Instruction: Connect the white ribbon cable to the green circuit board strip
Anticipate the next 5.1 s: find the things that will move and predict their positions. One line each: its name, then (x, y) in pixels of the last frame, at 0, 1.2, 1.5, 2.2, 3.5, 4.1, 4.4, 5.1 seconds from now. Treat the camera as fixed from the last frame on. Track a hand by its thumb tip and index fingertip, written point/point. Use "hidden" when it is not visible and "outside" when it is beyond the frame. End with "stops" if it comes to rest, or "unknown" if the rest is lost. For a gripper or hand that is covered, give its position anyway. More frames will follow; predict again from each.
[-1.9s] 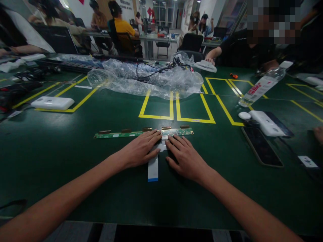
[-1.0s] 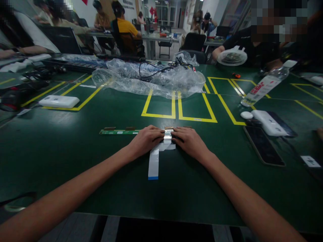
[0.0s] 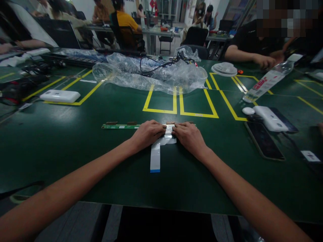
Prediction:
white ribbon cable: (156, 149) (155, 148) (154, 147) (154, 147) (99, 109) (161, 151) (161, 149) (161, 148)
green circuit board strip: (142, 126) (142, 126) (143, 126) (143, 125) (71, 116) (72, 112) (72, 112) (114, 109)
left hand: (163, 132)/(165, 132) (162, 132)/(164, 132) (162, 131)/(164, 132) (162, 131)/(164, 132) (103, 105)/(110, 106) (165, 140)/(173, 135) (165, 137)/(170, 131) (137, 115)/(133, 109)
right hand: (174, 132)/(172, 130) (174, 132)/(172, 131) (174, 132)/(172, 130) (175, 131)/(174, 132) (178, 134)/(172, 132) (175, 139)/(170, 130) (175, 140)/(169, 133) (172, 145)/(166, 136)

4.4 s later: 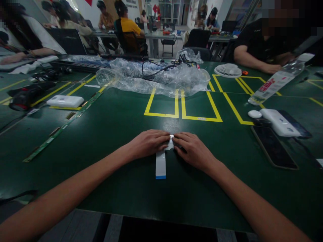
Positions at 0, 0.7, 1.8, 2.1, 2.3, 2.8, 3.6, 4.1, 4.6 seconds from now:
white ribbon cable: (161, 156) (161, 155) (160, 155) (161, 156) (160, 157) (158, 161) (103, 117) (97, 116) (126, 125)
green circuit board strip: (72, 120) (112, 117) (150, 132) (151, 131) (151, 131) (150, 131) (70, 122) (61, 121) (61, 121)
left hand: (166, 144)/(171, 137) (138, 121)/(134, 114) (159, 148)/(168, 139) (160, 148)/(170, 136) (162, 147)/(169, 137) (167, 149)/(174, 136) (105, 108)/(102, 111) (98, 108)/(95, 109) (130, 117)/(129, 110)
right hand: (176, 146)/(170, 139) (173, 152)/(167, 142) (175, 148)/(166, 139) (176, 145)/(166, 136) (177, 143)/(169, 133) stops

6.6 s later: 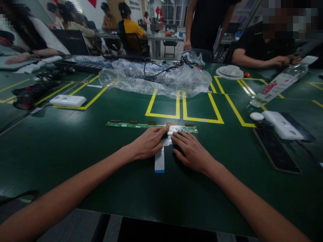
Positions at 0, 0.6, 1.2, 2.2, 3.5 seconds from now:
white ribbon cable: (160, 154) (157, 155) (157, 152) (157, 160) (159, 159)
green circuit board strip: (151, 126) (150, 128) (148, 128) (148, 134) (147, 135)
left hand: (162, 142)/(170, 128) (163, 144)/(173, 130) (161, 136)/(168, 129) (166, 144)/(172, 141) (167, 141)/(169, 142)
right hand: (174, 150)/(170, 137) (171, 151)/(168, 137) (173, 149)/(168, 137) (178, 143)/(172, 138) (176, 141)/(174, 140)

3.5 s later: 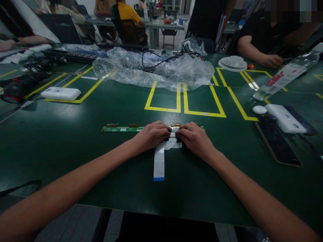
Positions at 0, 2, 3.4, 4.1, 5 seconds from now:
white ribbon cable: (160, 154) (100, 108) (165, 146) (164, 151) (159, 151)
green circuit board strip: (147, 129) (59, 113) (57, 112) (154, 121) (153, 122)
left hand: (168, 135)/(170, 136) (100, 101)/(97, 99) (98, 98)/(89, 104) (167, 141)/(171, 128) (161, 139)/(171, 130)
right hand: (178, 135)/(176, 134) (183, 138)/(176, 136) (177, 145)/(172, 134) (176, 146)/(171, 133) (178, 134)/(172, 125)

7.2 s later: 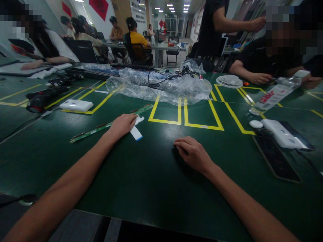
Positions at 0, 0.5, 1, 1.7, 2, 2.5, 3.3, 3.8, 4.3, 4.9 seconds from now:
white ribbon cable: (135, 130) (127, 126) (121, 124) (160, 162) (160, 162) (161, 158) (161, 158) (157, 158) stops
green circuit board strip: (112, 124) (91, 125) (75, 126) (75, 126) (75, 126) (75, 125) (154, 131) stops
right hand: (178, 146)/(172, 144) (178, 149)/(172, 147) (176, 149)/(171, 147) (177, 147)/(172, 141) (177, 147)/(172, 141) (178, 148)/(173, 141) (175, 152)/(172, 141) (173, 154)/(172, 140) (175, 152)/(173, 140) (179, 146)/(176, 136)

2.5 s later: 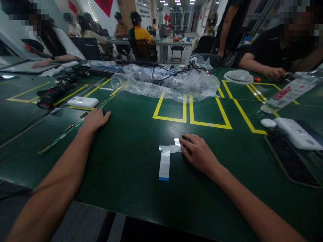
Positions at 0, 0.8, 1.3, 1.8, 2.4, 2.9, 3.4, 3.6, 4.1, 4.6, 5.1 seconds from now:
white ribbon cable: (166, 156) (166, 156) (161, 156) (162, 158) (162, 156) (125, 119) (112, 115) (113, 115) (168, 158) (168, 159) (168, 156)
green circuit board strip: (81, 122) (160, 129) (161, 129) (163, 130) (163, 129) (101, 120) (84, 121) (82, 121) stops
left hand: (115, 108)/(105, 113) (167, 146)/(175, 138) (165, 148)/(176, 141) (164, 149)/(176, 140) (167, 146)/(177, 138) (127, 114)/(127, 110) (112, 110)/(109, 106) (111, 109)/(107, 106) (172, 144)/(179, 138) (175, 148)/(179, 142) (115, 108)/(105, 113)
right hand: (183, 147)/(178, 139) (181, 151)/(177, 139) (178, 152)/(177, 138) (180, 150)/(178, 138) (185, 144)/(181, 134) (187, 145)/(182, 137) (185, 147)/(180, 141) (185, 147)/(179, 141) (185, 145)/(179, 138) (184, 146)/(180, 138) (184, 147)/(180, 138)

